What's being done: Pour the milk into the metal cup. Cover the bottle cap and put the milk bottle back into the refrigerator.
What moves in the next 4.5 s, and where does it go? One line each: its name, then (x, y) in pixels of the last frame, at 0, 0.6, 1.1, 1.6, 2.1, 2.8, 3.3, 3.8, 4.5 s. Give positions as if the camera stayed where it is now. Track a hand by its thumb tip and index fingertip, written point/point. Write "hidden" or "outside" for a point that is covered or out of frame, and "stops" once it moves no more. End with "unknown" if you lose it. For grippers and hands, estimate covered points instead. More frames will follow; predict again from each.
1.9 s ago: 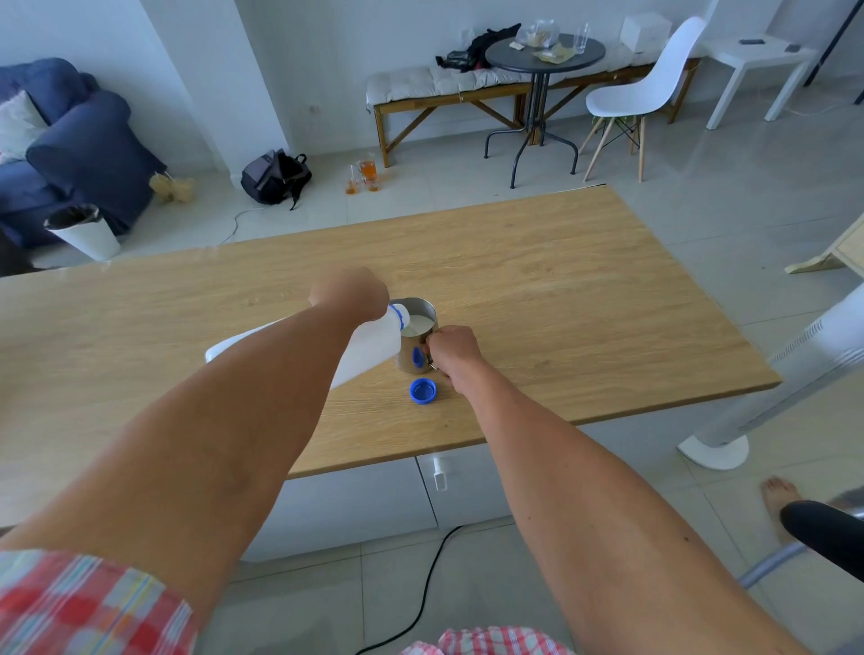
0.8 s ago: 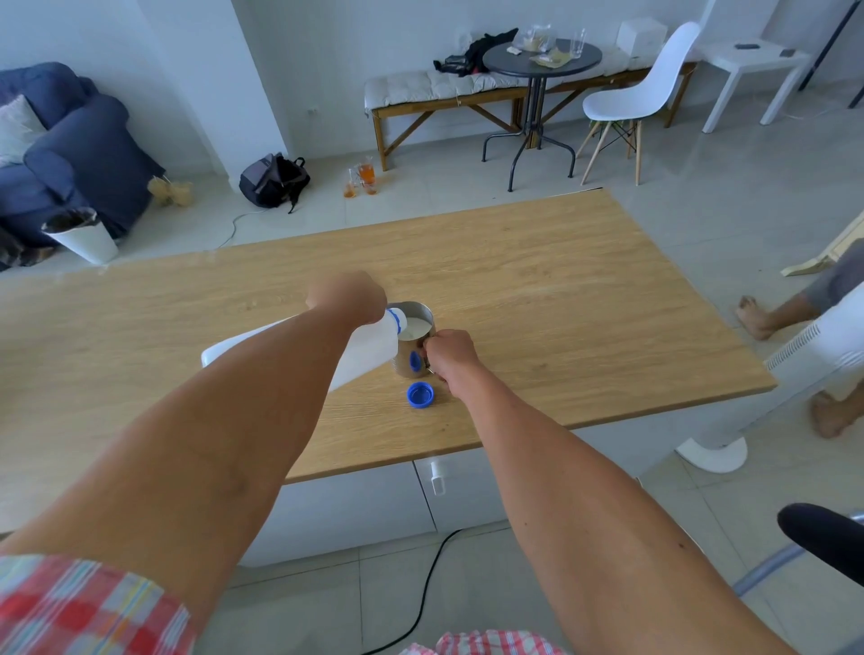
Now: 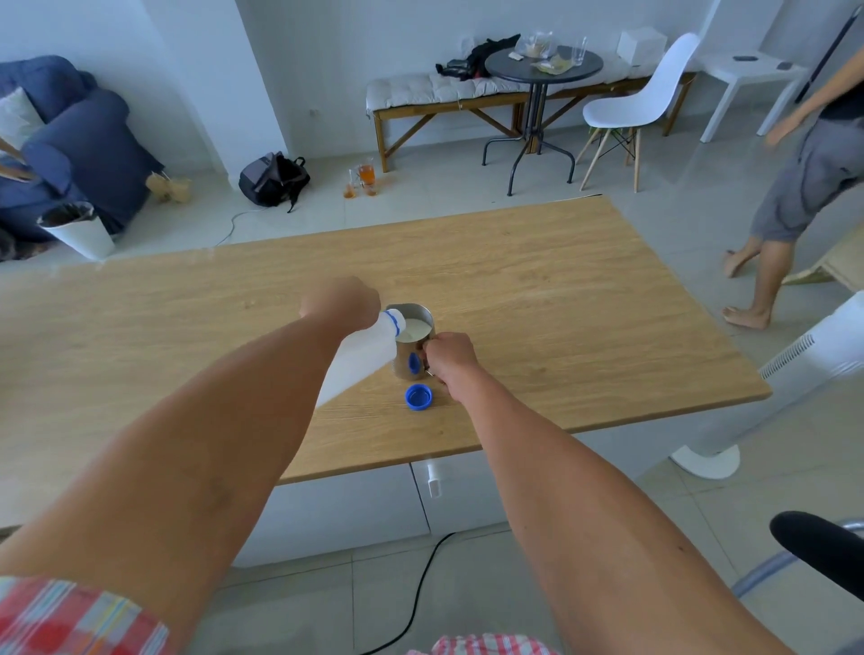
white plastic milk bottle: (346, 362) (319, 372) (317, 358) (316, 366) stops
blue bottle cap: (419, 397) (419, 397) (416, 397) (350, 299) (289, 293) (275, 299) (284, 301) (282, 312) (272, 299)
left hand: (355, 300)/(354, 315) (297, 292)/(299, 319) (267, 338)/(270, 366) (266, 348)/(277, 372) (273, 347)/(275, 367) (268, 347)/(275, 369) stops
right hand: (437, 355)/(424, 352) (432, 352)/(452, 364) (406, 402)/(427, 402) (344, 325)/(350, 295) (311, 304)/(278, 280) (275, 318)/(304, 297) (306, 308)/(266, 306) (250, 300)/(295, 281) (260, 300)/(294, 299)

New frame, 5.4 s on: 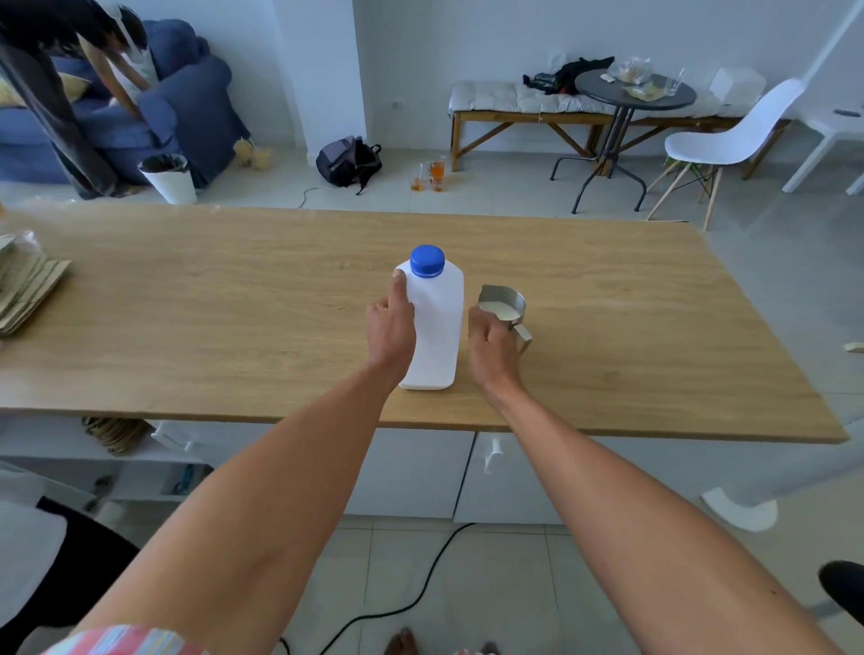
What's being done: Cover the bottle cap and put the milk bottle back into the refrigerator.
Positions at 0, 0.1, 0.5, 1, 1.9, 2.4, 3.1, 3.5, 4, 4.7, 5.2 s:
white plastic milk bottle: (432, 323) (432, 322) (432, 316) (413, 317) outside hidden hidden hidden hidden hidden hidden
blue bottle cap: (427, 259) (427, 258) (427, 248) (397, 249) outside hidden hidden hidden hidden hidden hidden
left hand: (403, 274)/(393, 317) (401, 276)/(400, 318) (396, 267)/(382, 307) (375, 272)/(383, 320) outside unknown
right hand: (479, 313)/(474, 340) (473, 332)/(459, 352) (457, 322)/(435, 331) (441, 322)/(421, 337) (95, 580)/(122, 626) unknown

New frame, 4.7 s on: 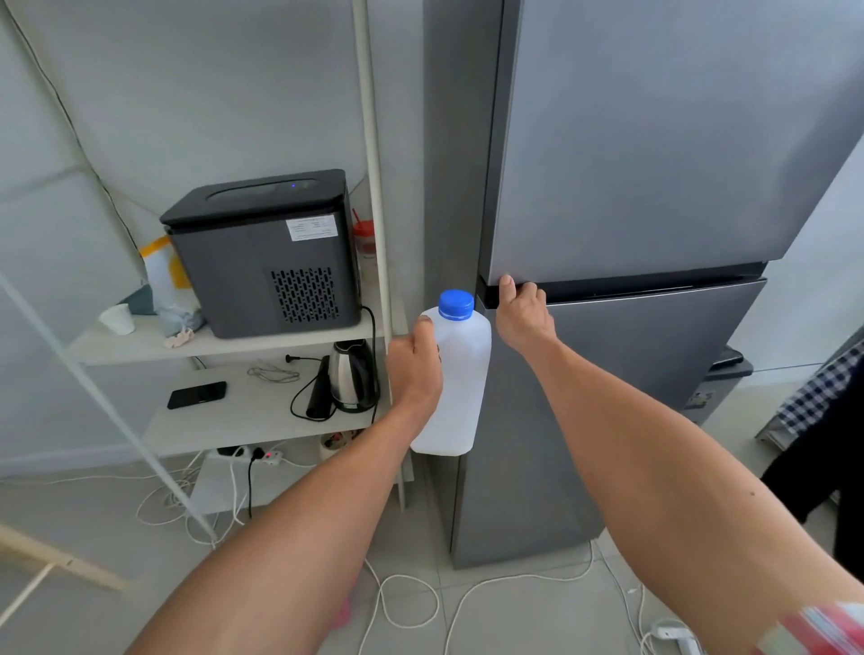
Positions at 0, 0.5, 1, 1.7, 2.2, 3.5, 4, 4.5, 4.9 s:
white plastic milk bottle: (455, 380) (444, 401) (500, 460) (644, 520) (683, 535) (656, 533) hidden hidden hidden
blue bottle cap: (456, 304) (448, 326) (518, 381) (617, 448) (657, 479) (678, 490) hidden hidden hidden
gray lower refrigerator door: (587, 412) (580, 439) (605, 488) (738, 511) (762, 486) (703, 502) (612, 462) (606, 444) (617, 428)
left hand: (427, 323)/(426, 360) (420, 343)/(416, 376) (485, 388)/(488, 427) (580, 450)/(606, 474) (626, 493)/(653, 514) (635, 438)/(638, 459) (542, 388)/(548, 407) (490, 327)/(496, 355) (522, 337)/(534, 368)
right hand: (515, 296)/(516, 286) (521, 294)/(550, 315) (594, 369)/(644, 399) outside outside (814, 479)/(849, 505) (670, 410)/(669, 399) (623, 363)/(614, 347) (591, 356)/(588, 325)

